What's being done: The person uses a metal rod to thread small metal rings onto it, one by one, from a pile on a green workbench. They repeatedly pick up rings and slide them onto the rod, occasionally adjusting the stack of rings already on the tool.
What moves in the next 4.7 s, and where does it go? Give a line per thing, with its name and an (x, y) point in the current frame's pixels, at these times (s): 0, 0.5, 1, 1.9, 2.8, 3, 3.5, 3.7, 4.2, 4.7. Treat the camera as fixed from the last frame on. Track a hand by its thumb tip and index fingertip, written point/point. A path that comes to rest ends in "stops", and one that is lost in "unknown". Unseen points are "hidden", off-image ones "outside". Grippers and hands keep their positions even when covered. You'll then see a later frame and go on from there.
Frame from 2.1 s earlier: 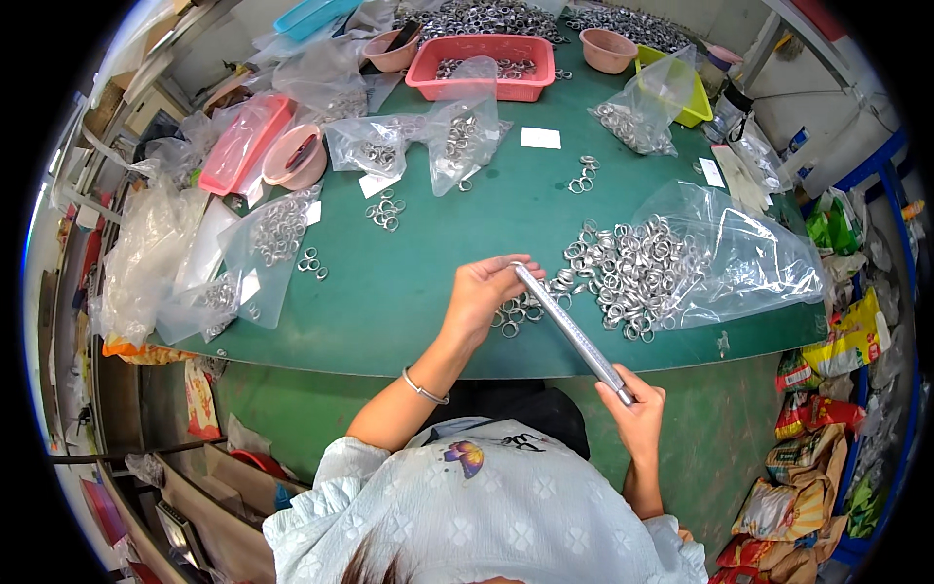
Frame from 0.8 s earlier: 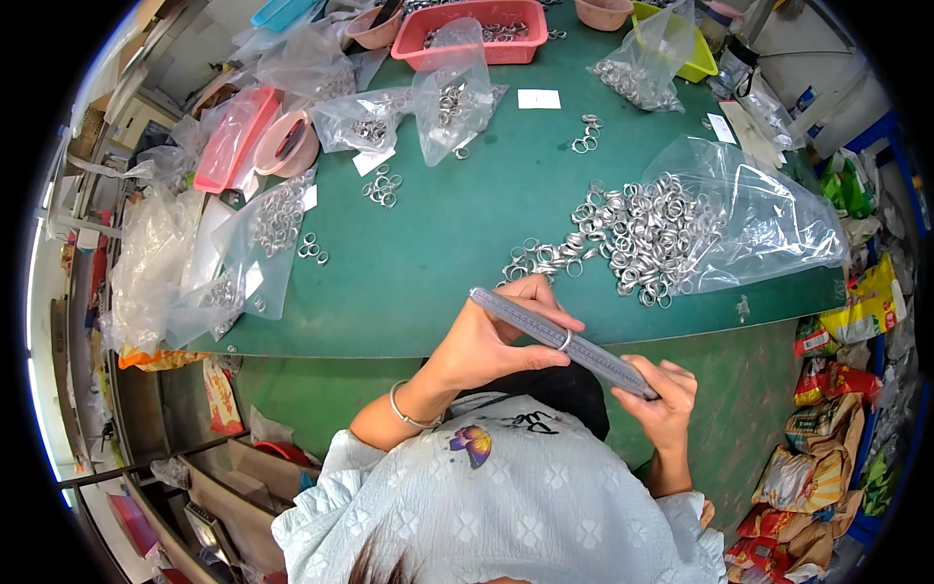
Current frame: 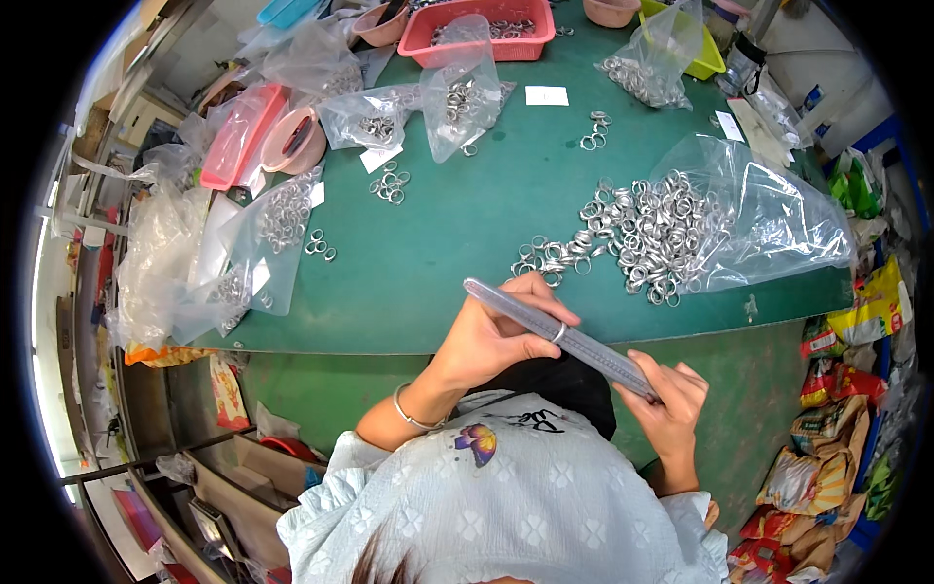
tapered metal ring sizing rod: (562, 336) (566, 329) (565, 325) (602, 304) (645, 287) (681, 281) (698, 278) (707, 286) (710, 274) (715, 274)
small clear bag of rings: (461, 93) (461, 93) (461, 93) (461, 93) (470, 66) (465, 88) stops
silver ring: (560, 333) (536, 305) (543, 303) (464, 162) stops
left hand: (563, 356)/(571, 317) (528, 323)/(552, 299) (538, 318)/(552, 292) (477, 171)/(460, 155) (442, 61)/(430, 57) (481, 166)/(443, 163) (657, 257)/(666, 222) (638, 253)/(645, 228) (589, 245)/(592, 229) (600, 142)/(605, 118)
right hand: (617, 381)/(634, 352) (628, 404)/(641, 355) (622, 393)/(630, 346) (629, 359)/(636, 333) (659, 352)/(667, 330) (681, 347)/(687, 328) (688, 346)/(695, 329) (693, 350)/(700, 333) (695, 335)/(701, 319) (701, 331)/(707, 318)

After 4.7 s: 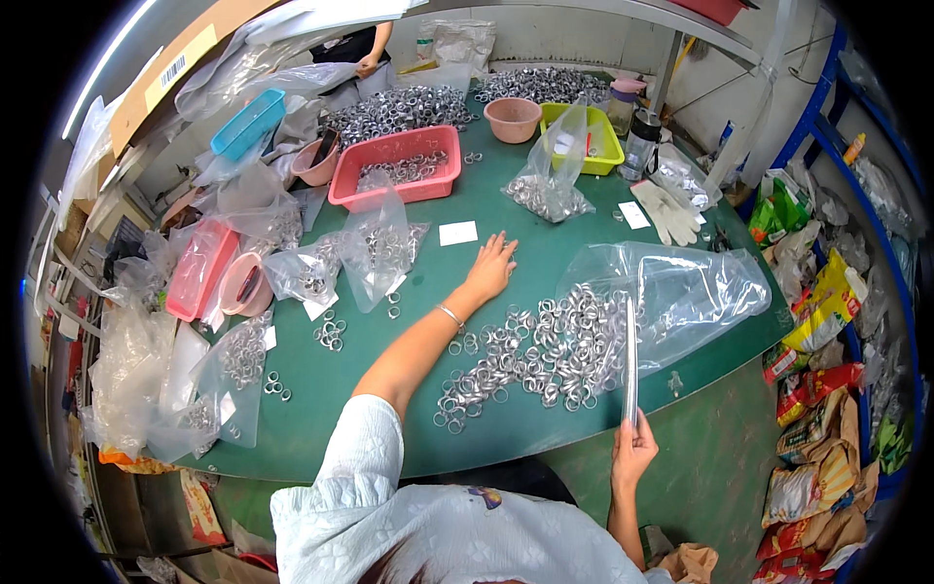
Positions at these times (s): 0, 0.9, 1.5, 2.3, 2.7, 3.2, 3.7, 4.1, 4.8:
tapered metal ring sizing rod: (632, 365) (628, 369) (647, 367) (791, 266) (806, 250) (813, 280) (809, 266) (804, 244) (830, 253)
large clear plastic bag: (674, 296) (674, 296) (674, 296) (665, 291) (676, 269) (690, 270) (683, 264) (684, 266) (715, 266)
pile of silver rings: (552, 350) (564, 351) (556, 351) (558, 359) (562, 358) (564, 368) stops
left hand: (512, 266)/(514, 242) (521, 380)/(530, 363) (570, 356)/(582, 339) (590, 341)/(601, 316) (583, 344)/(597, 316) (644, 308)/(647, 296) (625, 316)/(621, 308) (618, 317)/(618, 312) (614, 327)/(609, 324)
right hand: (626, 419)/(632, 405) (621, 428)/(629, 412) (630, 421)/(636, 412) (738, 261)/(740, 277) (746, 232)/(751, 255) (752, 249)/(757, 270) (761, 224)/(757, 246) (763, 215)/(760, 236) (803, 231)/(798, 245)

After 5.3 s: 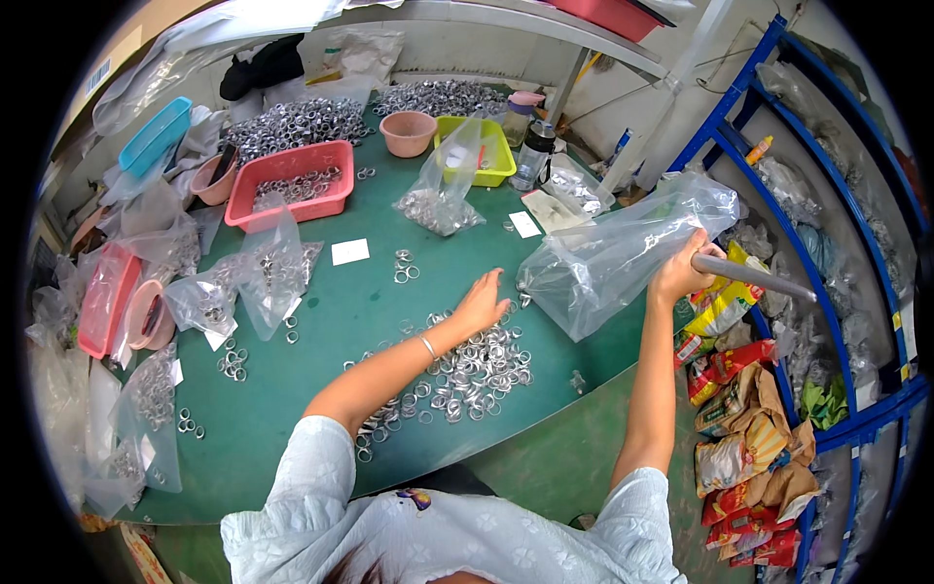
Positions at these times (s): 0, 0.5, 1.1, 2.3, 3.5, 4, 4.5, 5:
tapered metal ring sizing rod: (750, 276) (771, 294) (723, 305) (669, 288) (353, 456) (320, 467) (316, 482) (315, 483)
large clear plastic bag: (625, 255) (646, 256) (620, 293) (606, 288) stops
silver ring: hidden hidden hidden (514, 285) (261, 442) (295, 472) (295, 490) (296, 495)
left hand: (506, 303)/(499, 270) (502, 298)/(500, 268) (491, 302)/(496, 279) (512, 290)/(512, 283) (268, 451)/(259, 431) (293, 482)/(298, 453) (301, 508)/(300, 476) (302, 510)/(296, 480)
right hand: (703, 231)/(700, 254) (728, 252)/(724, 268) (689, 306)/(693, 307) (640, 302)/(643, 314) (399, 494)/(399, 474) (369, 499)/(368, 479) (369, 504)/(363, 487) (363, 500)/(354, 481)

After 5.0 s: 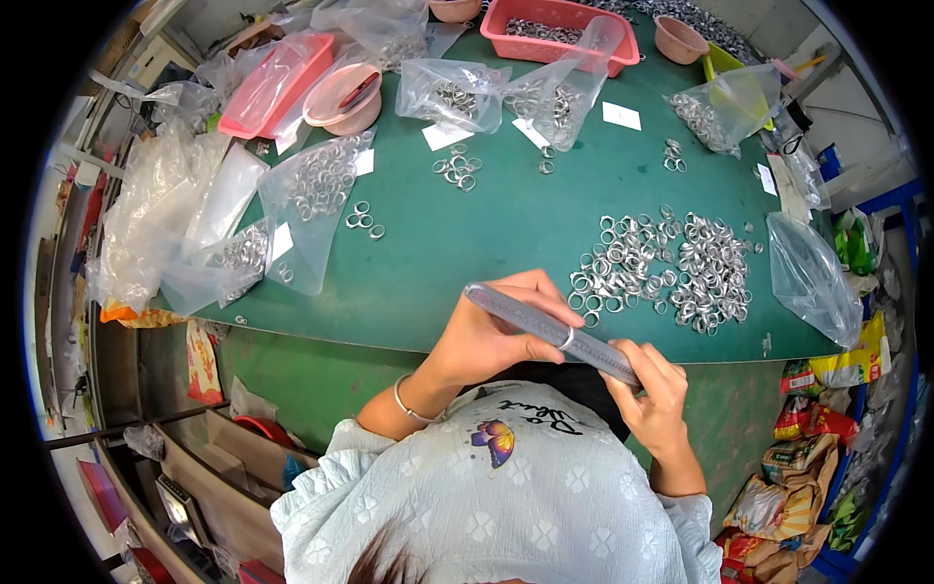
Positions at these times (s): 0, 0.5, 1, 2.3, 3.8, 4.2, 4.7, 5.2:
tapered metal ring sizing rod: (555, 331) (558, 320) (560, 312) (613, 305) (678, 290) (679, 294) (639, 297) (629, 306)
silver ring: (568, 339) (544, 304) (543, 294) (515, 199) (545, 179) stops
silver ring: hidden hidden hidden hidden (602, 223) (601, 219) (587, 209) (595, 243)
left hand: (564, 361)/(574, 320) (540, 321)/(555, 293) (537, 308)/(553, 285) (521, 202)/(520, 189) (598, 234)/(599, 216) (605, 222)/(603, 214) (577, 205)/(591, 201) (589, 238)/(598, 240)
right hand: (605, 369)/(615, 344) (608, 408)/(609, 350) (608, 397)/(604, 344) (639, 364)/(634, 351) (675, 351)/(670, 337) (668, 355)/(668, 338) (647, 371)/(648, 343) (642, 376)/(644, 346)

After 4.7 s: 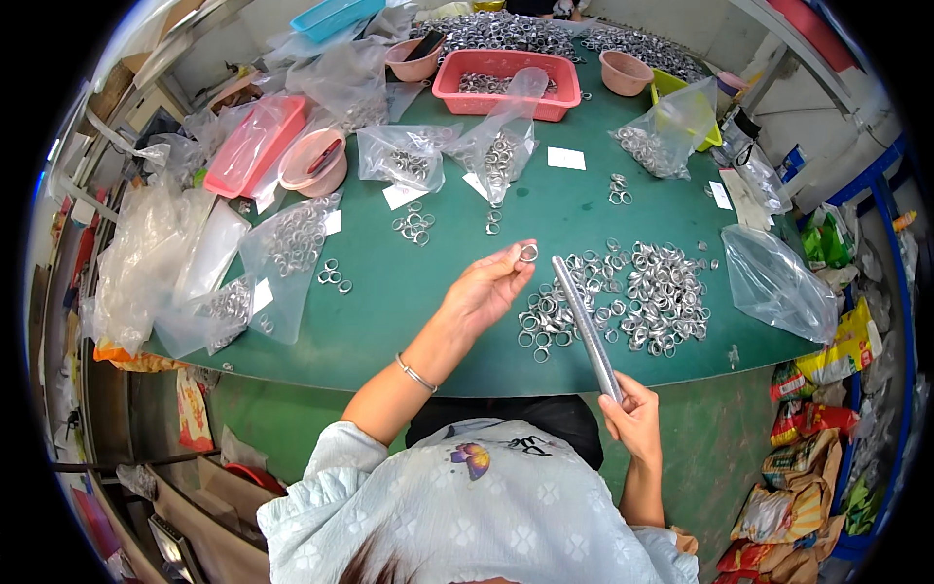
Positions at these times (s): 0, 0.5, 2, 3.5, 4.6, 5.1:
tapered metal ring sizing rod: (587, 328) (577, 338) (559, 348) (558, 359) (633, 339) (659, 321)
silver ring: (527, 253) (533, 283) (551, 329) (543, 336) hidden (484, 221)
left hand: (516, 250)/(531, 244) (526, 279)/(536, 280) (542, 340)/(560, 325) (534, 343)/(552, 331) (503, 239)/(503, 219) (579, 258)/(574, 254)
right hand: (599, 397)/(601, 371) (595, 403)/(596, 374) (607, 434)/(600, 388) (600, 440)/(606, 384) (651, 393)/(644, 376) (652, 380)/(655, 360)

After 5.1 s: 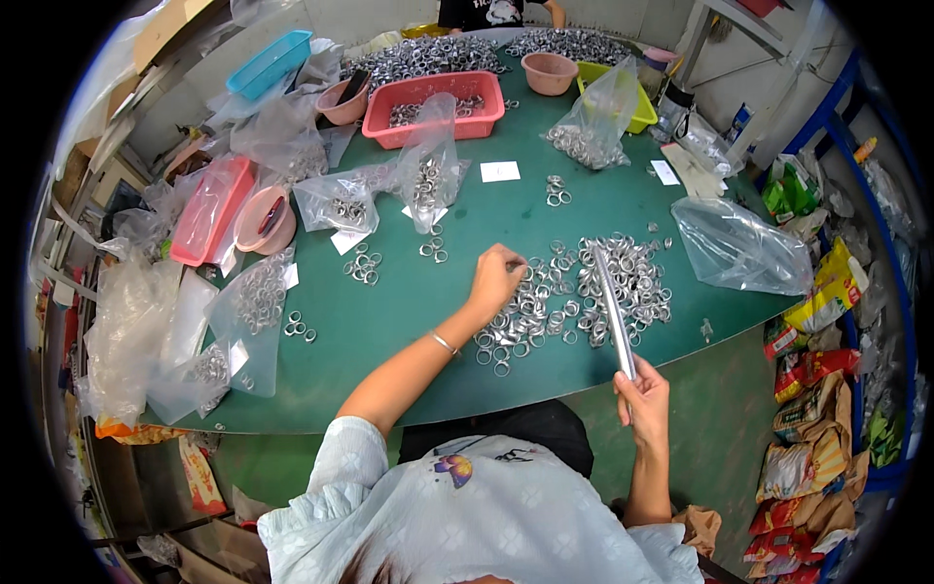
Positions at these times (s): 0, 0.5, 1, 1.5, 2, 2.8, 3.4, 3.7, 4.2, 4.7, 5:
tapered metal ring sizing rod: (614, 314) (565, 329) (546, 352) (524, 369) (519, 371) (516, 361) (536, 362) (533, 364) (549, 349) (588, 330) (581, 326)
silver ring: (522, 266) (513, 280) (497, 306) (540, 388) (534, 387) (523, 369) (438, 316) (401, 304) (379, 291) stops
left hand: (525, 268)/(521, 264) (503, 276)/(509, 275) (513, 335)/(519, 299) (538, 407)/(546, 375) (532, 406)/(541, 374) (524, 381)/(529, 360) (441, 317)/(442, 305) (413, 309)/(401, 297) (402, 290)/(386, 273) (524, 274)/(522, 260) (508, 271)/(510, 258)
right hand: (617, 374)/(619, 353) (593, 401)/(592, 369) (581, 420)/(581, 383) (566, 442)/(566, 397) (564, 444)/(562, 400) (553, 423)/(552, 382) (574, 419)/(568, 392) (568, 419)/(564, 392) (579, 405)/(576, 382) (603, 389)/(602, 369) (596, 391)/(594, 368)

